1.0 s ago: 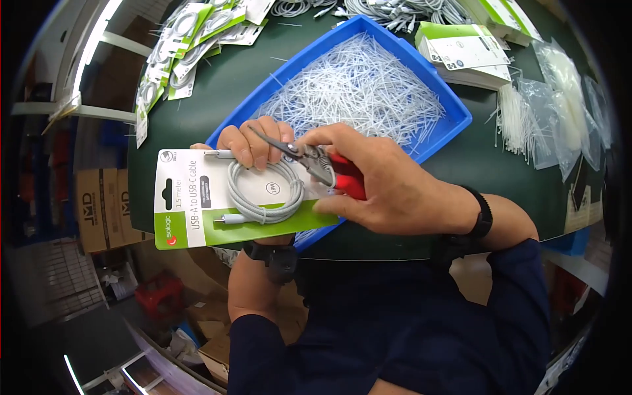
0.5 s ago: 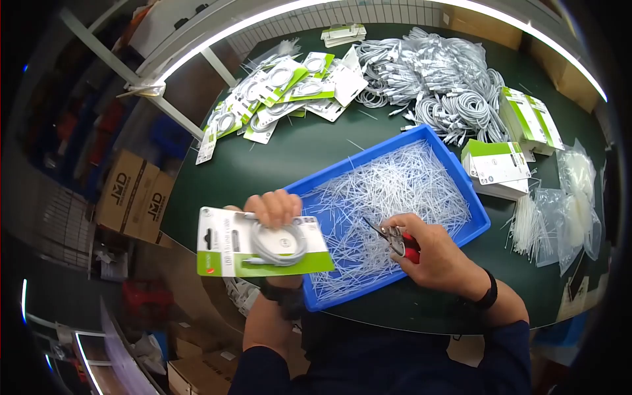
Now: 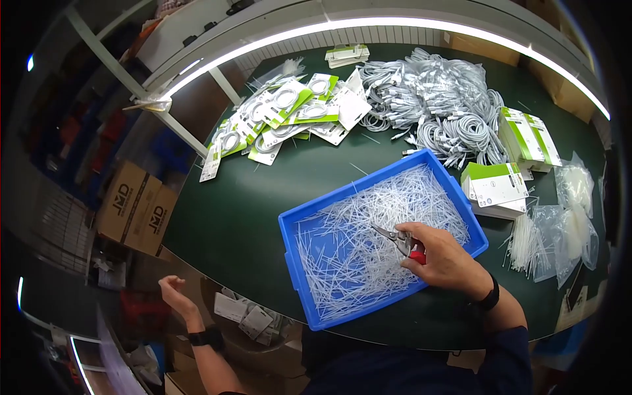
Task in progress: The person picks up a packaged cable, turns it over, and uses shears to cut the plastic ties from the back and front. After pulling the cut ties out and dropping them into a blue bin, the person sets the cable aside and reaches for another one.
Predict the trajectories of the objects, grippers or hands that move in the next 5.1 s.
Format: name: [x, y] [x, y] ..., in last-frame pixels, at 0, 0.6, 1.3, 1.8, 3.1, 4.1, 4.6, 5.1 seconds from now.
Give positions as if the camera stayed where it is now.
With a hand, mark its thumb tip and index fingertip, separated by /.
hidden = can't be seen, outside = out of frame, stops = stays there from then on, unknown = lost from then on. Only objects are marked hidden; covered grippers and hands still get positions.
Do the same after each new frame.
red-handled shears: [405, 244] [415, 232] [412, 237] [405, 248] [407, 247] [408, 256] [405, 272] [392, 272]
cable on green-and-white card: hidden hidden [266, 129] [265, 153] [351, 227] [373, 241] [373, 252] [369, 248]
left hand: [160, 276]/[176, 277] [278, 89]/[261, 80] [288, 130]/[278, 136] [282, 151]/[265, 142] [334, 212]/[340, 195] [361, 231]/[364, 211] [362, 228]/[369, 217] [359, 230]/[367, 217]
right hand: [404, 266]/[399, 231] [412, 254]/[407, 217] [412, 257]/[405, 220] [412, 266]/[403, 230] [407, 276]/[412, 226] [406, 283]/[418, 239] [408, 294]/[411, 257] [394, 296]/[395, 255]

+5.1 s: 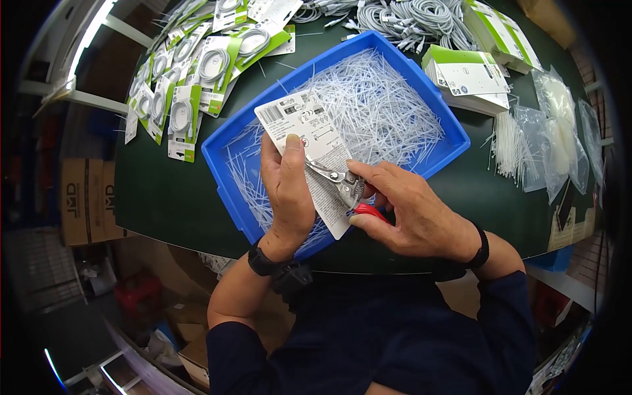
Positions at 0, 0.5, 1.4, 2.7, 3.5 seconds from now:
red-handled shears: [349, 188] [357, 190] [371, 154] [295, 181] [284, 222]
cable on green-and-white card: [310, 160] [320, 161] [338, 168] [182, 232] [215, 214]
left hand: [289, 137]/[298, 119] [300, 142]/[306, 117] [318, 151]/[323, 120] [156, 176]/[185, 190] [189, 140]/[244, 164]
right hand: [359, 221]/[348, 164] [367, 220]/[358, 165] [380, 192]/[378, 129] [321, 218]/[280, 147] [323, 247]/[289, 193]

